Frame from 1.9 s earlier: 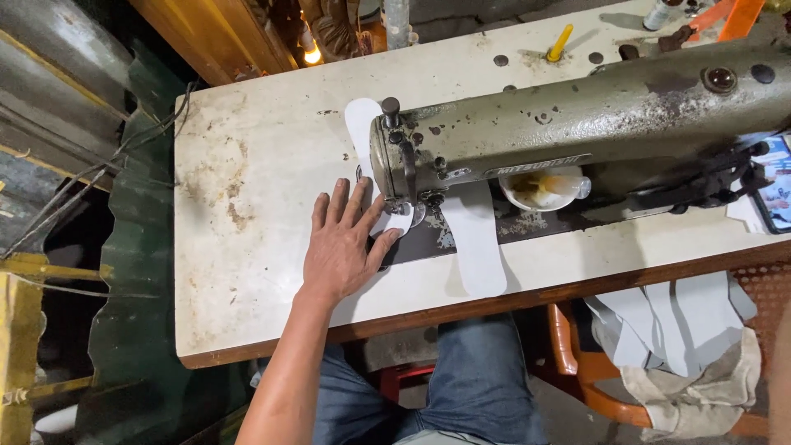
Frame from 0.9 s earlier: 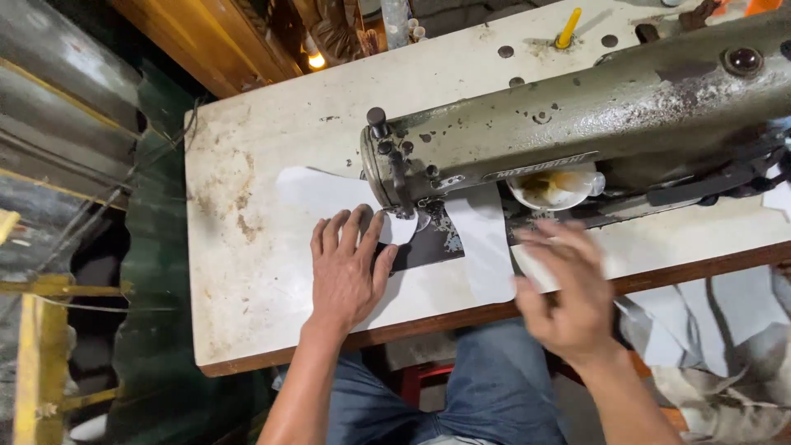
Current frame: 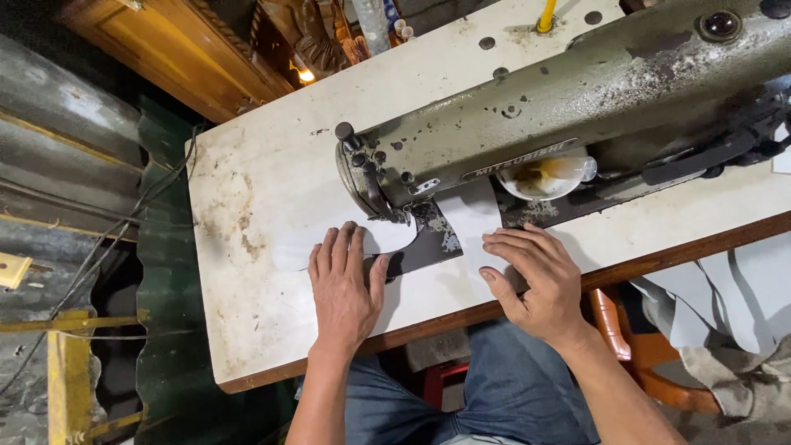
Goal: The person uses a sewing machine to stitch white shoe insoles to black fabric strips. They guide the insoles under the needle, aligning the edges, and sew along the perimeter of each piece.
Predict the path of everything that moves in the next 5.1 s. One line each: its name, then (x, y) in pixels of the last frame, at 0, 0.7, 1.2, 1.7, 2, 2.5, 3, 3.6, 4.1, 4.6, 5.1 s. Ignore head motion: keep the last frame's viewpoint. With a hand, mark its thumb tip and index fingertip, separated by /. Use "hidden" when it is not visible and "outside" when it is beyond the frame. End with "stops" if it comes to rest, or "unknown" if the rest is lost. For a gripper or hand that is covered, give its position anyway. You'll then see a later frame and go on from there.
white shoe insole: (344, 241) (371, 267) (391, 277) (406, 269) (407, 265) (406, 252) (399, 236) (396, 226) (393, 200) (382, 181) (371, 178)
white shoe insole: (476, 231) (476, 231) (476, 231) (476, 231) (476, 231) (476, 231) (476, 231) (474, 251) (480, 258) (475, 264) (475, 264)
left hand: (387, 258)/(364, 231) (398, 300)/(375, 270) (428, 358)/(402, 319) (434, 340)/(426, 318) (448, 327)/(431, 311) (447, 308)/(432, 295) (429, 301)/(417, 284) (416, 285)/(403, 264) (410, 272)/(382, 225) (399, 259)/(381, 220) (403, 248)/(379, 199)
right hand: (478, 268)/(484, 248) (485, 269)/(485, 251) (484, 269)/(484, 252) (484, 269)/(483, 253) (485, 269)/(483, 252) (485, 269)/(484, 254) (465, 302)/(475, 246) (477, 304)/(466, 257) (480, 310)/(469, 264) (484, 279)/(462, 256) (484, 269)/(462, 255)

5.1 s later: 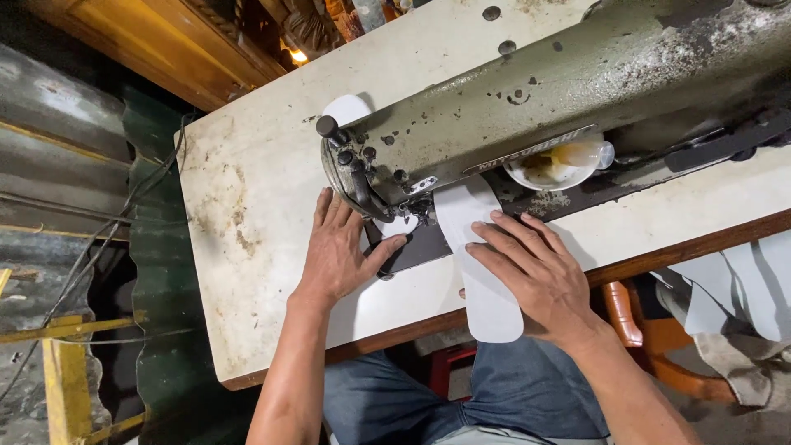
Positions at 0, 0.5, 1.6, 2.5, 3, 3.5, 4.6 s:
white shoe insole: (368, 167) (342, 237) (411, 265) (406, 245) (400, 231) (395, 216) (365, 191)
left hand: (404, 241)/(378, 189) (409, 278)/(368, 241) (442, 336)/(423, 296) (425, 309)/(406, 274) (420, 295)/(399, 261) (413, 281)/(392, 244) (416, 254)/(371, 205)

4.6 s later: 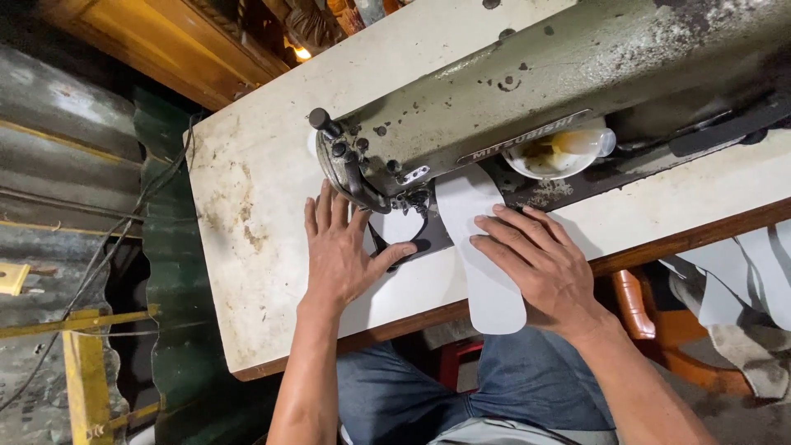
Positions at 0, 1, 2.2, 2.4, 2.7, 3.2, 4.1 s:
white shoe insole: (365, 185) (410, 261) (412, 237) (410, 233) (406, 225) (401, 208) (394, 167)
left hand: (415, 247)/(371, 199) (465, 336)/(425, 291) (442, 295)/(429, 267) (437, 293)/(424, 264) (427, 286)/(415, 258) (417, 274)/(398, 239) (403, 252)/(383, 202)
right hand: (496, 254)/(470, 241) (485, 278)/(472, 237) (488, 270)/(473, 240) (490, 268)/(474, 241) (491, 269)/(475, 242) (499, 255)/(476, 246) (496, 251)/(475, 240)

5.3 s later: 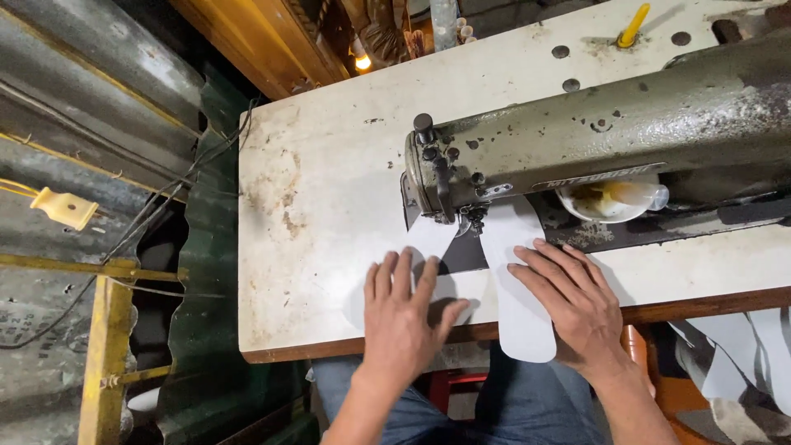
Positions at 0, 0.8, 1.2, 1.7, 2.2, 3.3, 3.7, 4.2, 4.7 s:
white shoe insole: (409, 263) (457, 259) (453, 252) (450, 240) (446, 228) (428, 186) (426, 175) (413, 168) (383, 242)
white shoe insole: (518, 276) (521, 274) (522, 276) (522, 276) (527, 288) (512, 290) stops
left hand: (466, 303)/(432, 256) (484, 339)/(475, 297) (468, 326)/(463, 290) (455, 312)/(449, 274) (453, 298)/(444, 261) (446, 269)/(426, 192) (446, 254)/(429, 178) (441, 246)/(421, 174) (432, 297)/(401, 239)
right hand: (514, 311)/(510, 265) (517, 309)/(512, 263) (513, 311)/(512, 264) (526, 300)/(513, 265) (529, 300)/(509, 284) (533, 281)/(505, 267) stops

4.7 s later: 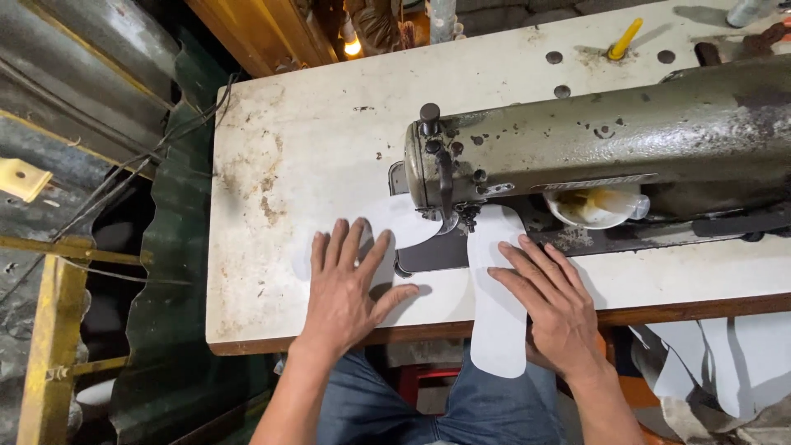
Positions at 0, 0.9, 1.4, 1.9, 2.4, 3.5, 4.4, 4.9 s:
white shoe insole: (370, 235) (416, 269) (426, 258) (430, 247) (432, 234) (424, 190) (410, 155) (413, 134)
white shoe insole: (498, 290) (498, 290) (500, 289) (500, 291) (503, 291) (501, 289) (456, 314) (444, 293)
left hand: (417, 293)/(388, 232) (439, 355)/(427, 316) (445, 335)/(434, 304) (453, 319)/(435, 280) (456, 300)/(432, 262) (425, 261)/(417, 225) (416, 230)/(410, 195) (411, 211)/(410, 174)
right hand: (521, 285)/(493, 267) (521, 283)/(493, 267) (520, 283)/(495, 268) (524, 284)/(495, 272) (524, 283)/(494, 274) (521, 280)/(494, 272) (484, 302)/(441, 296) (463, 290)/(437, 279)

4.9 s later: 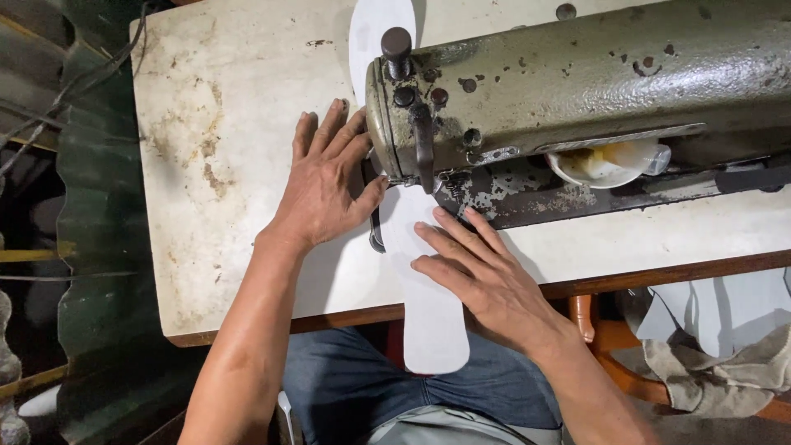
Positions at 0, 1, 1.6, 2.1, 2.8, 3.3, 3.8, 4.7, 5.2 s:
white shoe insole: (377, 80) (209, 102) (161, 95) stops
white shoe insole: (426, 274) (402, 245) (402, 217) (401, 204) (402, 185) (409, 165) (405, 155) (397, 139) (396, 133)
left hand: (384, 179)/(380, 131) (240, 190)/(223, 155) (306, 214)/(285, 161) (342, 214)/(311, 155) (358, 207)/(341, 146) (388, 200)/(393, 149) (393, 195)/(391, 143) (382, 179)/(388, 129) (383, 181)/(394, 136)
right hand: (448, 268)/(417, 260) (419, 314)/(407, 252) (404, 322)/(409, 244) (404, 303)/(415, 246) (411, 279)/(413, 235) (418, 282)/(423, 238) (414, 283)/(428, 222) stops

